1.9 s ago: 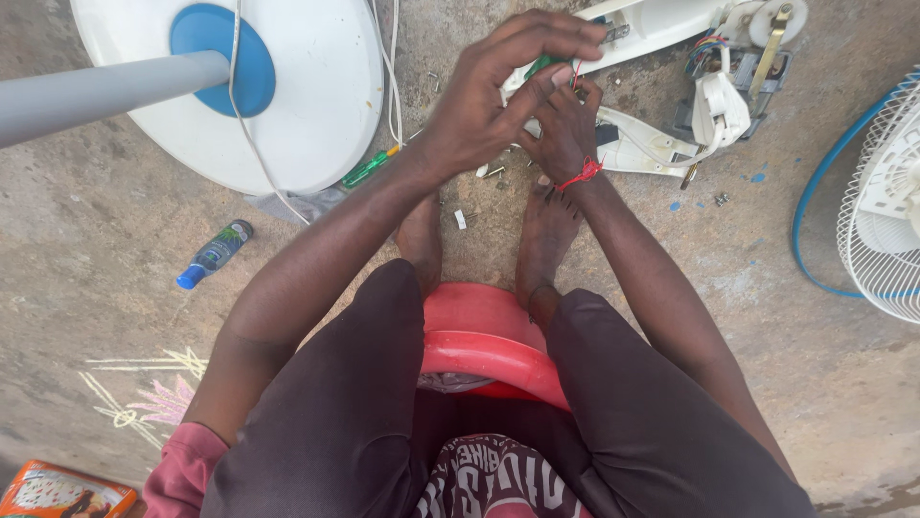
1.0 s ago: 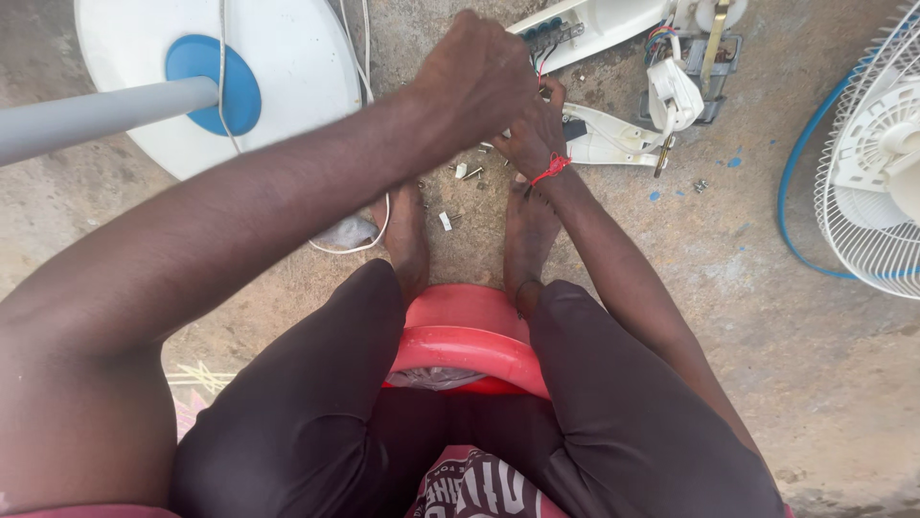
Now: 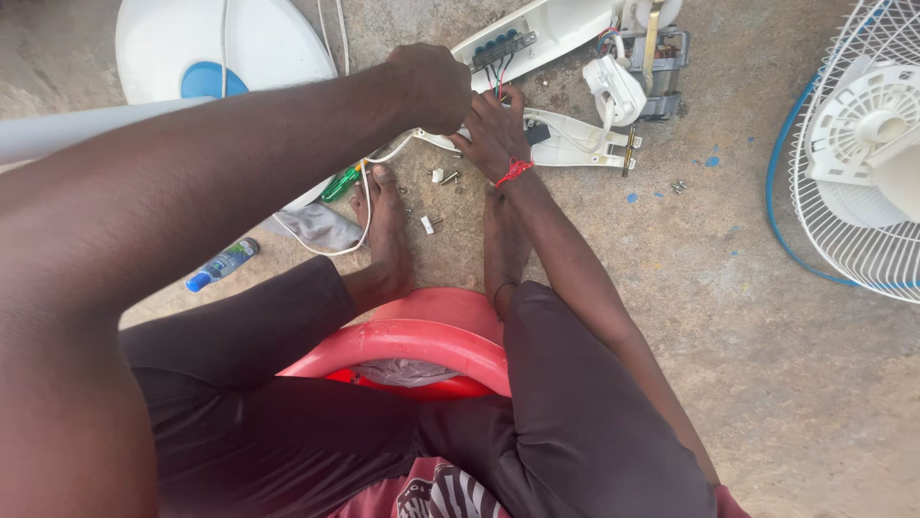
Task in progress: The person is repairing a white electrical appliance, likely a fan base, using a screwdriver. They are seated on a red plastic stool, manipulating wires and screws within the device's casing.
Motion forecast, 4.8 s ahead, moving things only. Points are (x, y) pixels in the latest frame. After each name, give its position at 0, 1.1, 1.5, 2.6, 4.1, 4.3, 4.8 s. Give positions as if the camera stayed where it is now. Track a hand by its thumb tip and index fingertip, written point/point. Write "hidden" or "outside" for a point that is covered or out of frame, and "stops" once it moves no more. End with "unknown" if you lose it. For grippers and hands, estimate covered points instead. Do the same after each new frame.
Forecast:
green-handled screwdriver with yellow shaft: hidden hidden hidden (436, 111) hidden hidden (400, 124)
white rear casing half with capacitor and label: (553, 140) (553, 138) (557, 137) (547, 135) (553, 141) (554, 132) (535, 109)
left hand: (439, 120)/(438, 102) (452, 125)/(455, 106) (434, 132)/(444, 116) (403, 113)/(404, 105) (424, 131)/(433, 117) (411, 130)/(410, 124) (390, 154)/(388, 125)
right hand: (445, 136)/(452, 107) (448, 139)/(455, 112) (454, 137)/(459, 115) (447, 136)/(457, 116) (452, 142)/(463, 111) (492, 124)/(486, 95) (513, 159)/(512, 125)

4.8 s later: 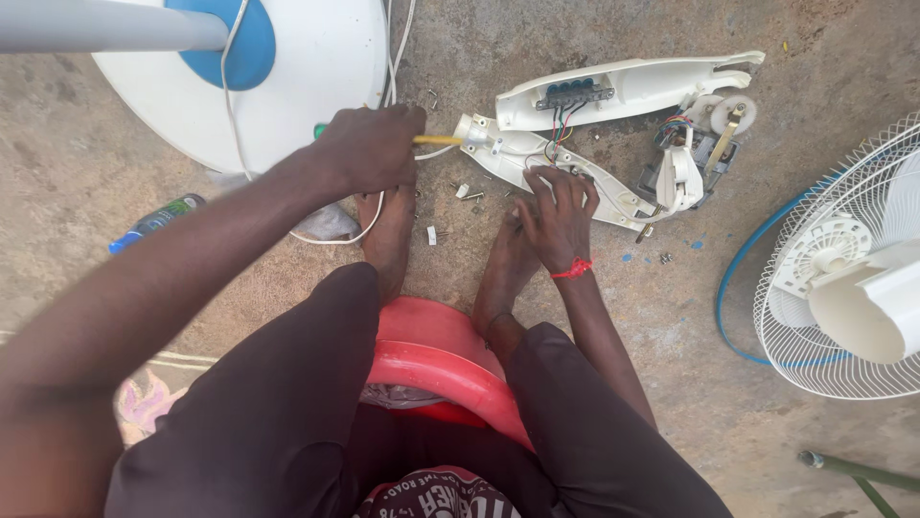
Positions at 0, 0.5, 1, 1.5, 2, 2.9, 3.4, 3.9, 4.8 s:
green-handled screwdriver with yellow shaft: (423, 140) (446, 139) (434, 127) (431, 164) (415, 121) (423, 122) (428, 118) (429, 92) (463, 79)
white rear casing half with capacitor and label: (553, 167) (534, 169) (534, 172) (518, 169) (516, 154) (502, 172) (516, 179) (525, 167) (538, 183)
white power cord: (352, 240) (352, 240) (352, 240) (458, 171) (444, 150) (402, 177) stops
left hand: (406, 168)/(408, 136) (451, 176)/(452, 134) (442, 171)/(435, 137) (455, 188)/(449, 175) (442, 164)/(441, 161) (450, 147)/(439, 124) (449, 147)/(433, 144) (450, 125)/(434, 116) (485, 178)/(501, 122)
right hand: (519, 204)/(529, 175) (507, 190)/(507, 178) (506, 189)/(504, 177) (509, 183)/(515, 169) (515, 170)/(525, 155) (488, 193)/(489, 176) (540, 215)/(557, 180) (564, 231)/(573, 213) (579, 229)/(585, 213)

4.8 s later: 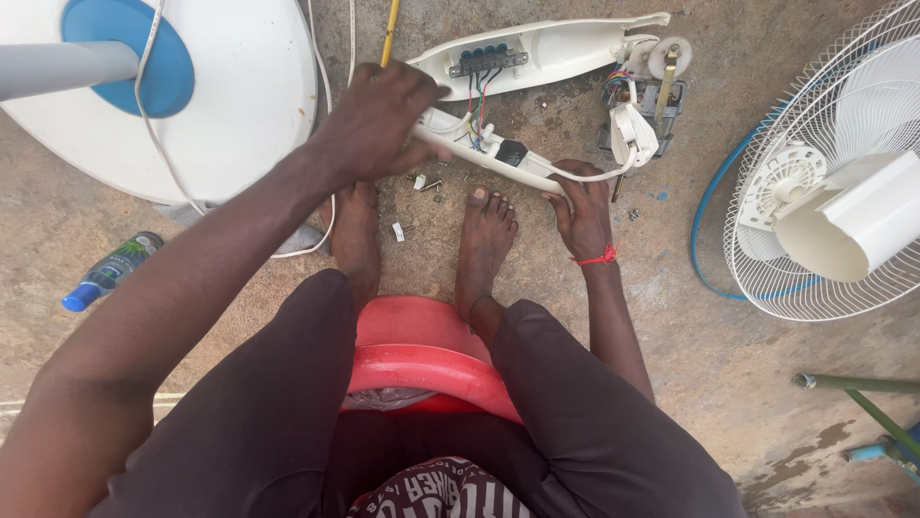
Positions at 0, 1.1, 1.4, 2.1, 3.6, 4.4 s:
white rear casing half with capacitor and label: (496, 154) (474, 143) (471, 128) (473, 196) (439, 222) (425, 160)
white front casing half with blue switches: (535, 53) (535, 53) (535, 53) (535, 53) (491, 97) (417, 60)
left hand: (439, 158)/(446, 93) (417, 160)/(460, 94) (412, 163)/(442, 76) (403, 212)/(456, 196) (398, 171)/(435, 89) (368, 141)/(385, 47)
right hand: (545, 195)/(549, 177) (620, 194)/(619, 164) (606, 187)/(577, 185) (571, 193)/(562, 163) (549, 200)/(528, 159) (508, 166)/(517, 120)

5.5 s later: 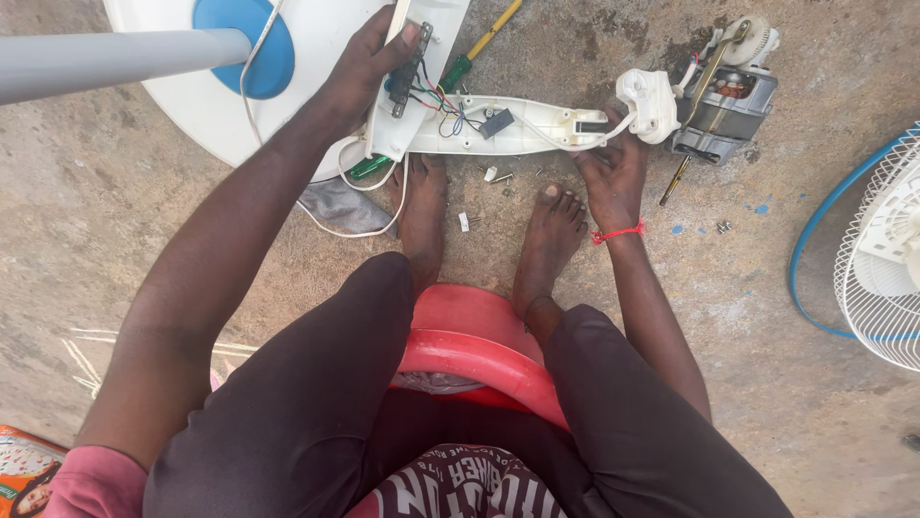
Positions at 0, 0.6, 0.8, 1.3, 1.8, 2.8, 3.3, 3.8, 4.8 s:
white rear casing half with capacitor and label: (486, 125) (469, 122) (469, 122) (469, 122) (461, 127) (494, 143) (494, 143) (487, 153) (480, 159)
white front casing half with blue switches: (420, 50) (445, 47) (437, 48) (424, 50) (531, 54) (493, 94) (492, 108) (487, 118) (494, 125)
left hand: (416, 39)/(424, 10) (444, 88)/(447, 14) (442, 80)/(440, 2) (445, 70)/(431, 0) (455, 132)/(485, 27) (443, 165)/(478, 64) (433, 166)/(479, 75) (433, 172)/(480, 97) (427, 175)/(483, 102)
right hand: (571, 152)/(613, 108) (474, 101)/(478, 75) (461, 98)/(460, 87) (466, 112)/(467, 106) (456, 127)/(464, 106) (606, 146)/(607, 134) (588, 175)/(601, 157) (586, 150)/(603, 118) (578, 148)/(595, 109)

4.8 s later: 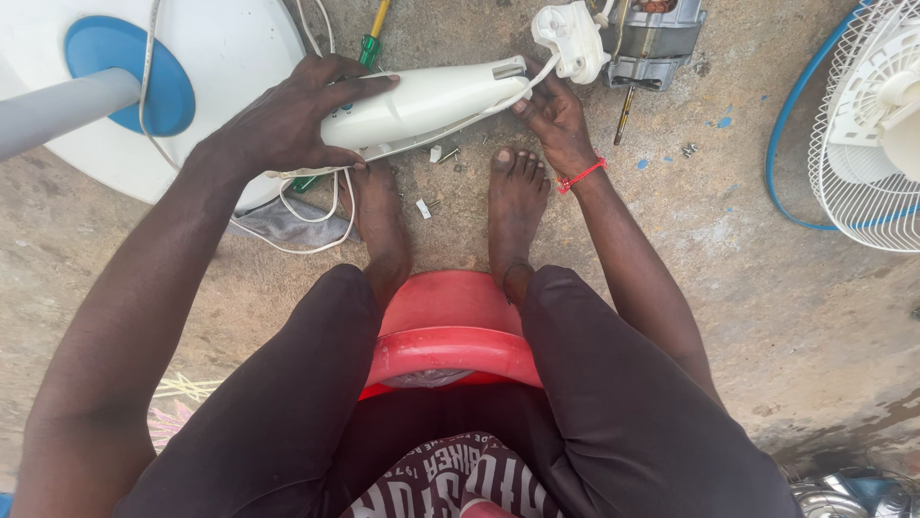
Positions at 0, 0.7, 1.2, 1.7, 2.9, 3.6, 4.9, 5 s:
white rear casing half with capacitor and label: (410, 142) (410, 139) (404, 146) (404, 144) (392, 164) (402, 166) stops
white front casing half with blue switches: (410, 104) (408, 90) (400, 97) (399, 97) (388, 129) (401, 132) stops
left hand: (356, 173)/(391, 81) (349, 164)/(364, 59) (349, 170)/(364, 67) (349, 164)/(360, 66) (349, 192)/(367, 95) (358, 185)/(375, 99) (360, 192)/(375, 103) (360, 194)/(374, 103)
right hand: (511, 106)/(522, 59) (511, 105)/(521, 61) (507, 90)/(508, 79) (508, 85)/(511, 75) (517, 101)/(517, 82) (522, 99)/(522, 88) (521, 107)/(526, 95) (521, 106)/(526, 95)

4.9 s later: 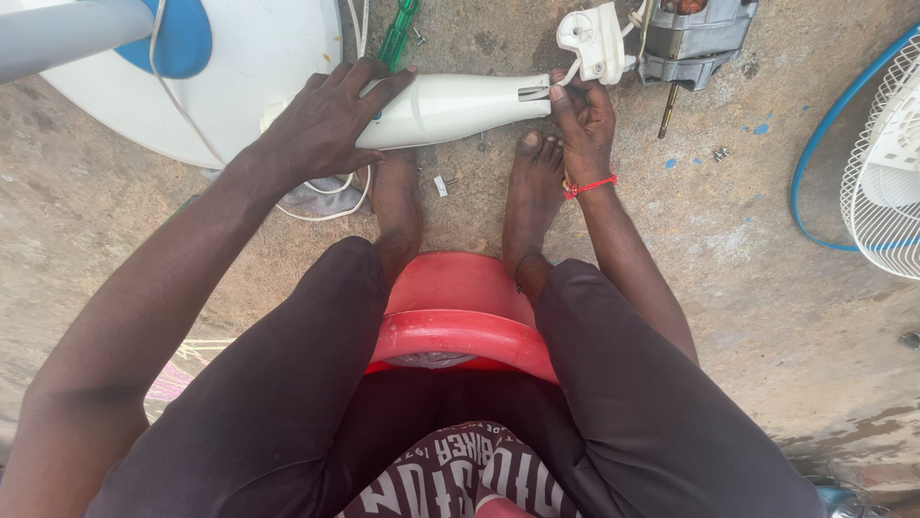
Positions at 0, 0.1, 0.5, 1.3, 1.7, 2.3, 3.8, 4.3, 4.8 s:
white rear casing half with capacitor and label: (431, 141) (431, 141) (430, 141) (431, 141) (429, 142) (418, 151) (442, 142) (439, 142) (401, 147)
white front casing half with blue switches: (428, 108) (428, 108) (427, 108) (428, 108) (426, 109) (415, 118) (484, 170) (472, 171) (446, 161)
left hand: (381, 166)/(408, 72) (381, 167)/(407, 72) (379, 167)/(408, 73) (380, 168)/(407, 73) (388, 165)/(407, 73) (369, 164)/(401, 77) (394, 193)/(406, 138) (360, 191)/(355, 135) (345, 206)/(334, 160)
right hand: (557, 92)/(563, 81) (557, 92)/(563, 81) (557, 94)/(566, 81) (557, 94)/(565, 80) (558, 92)/(563, 79) (548, 116)/(543, 75) (551, 121)/(537, 104) (574, 140)/(527, 99) (519, 98)/(504, 63)

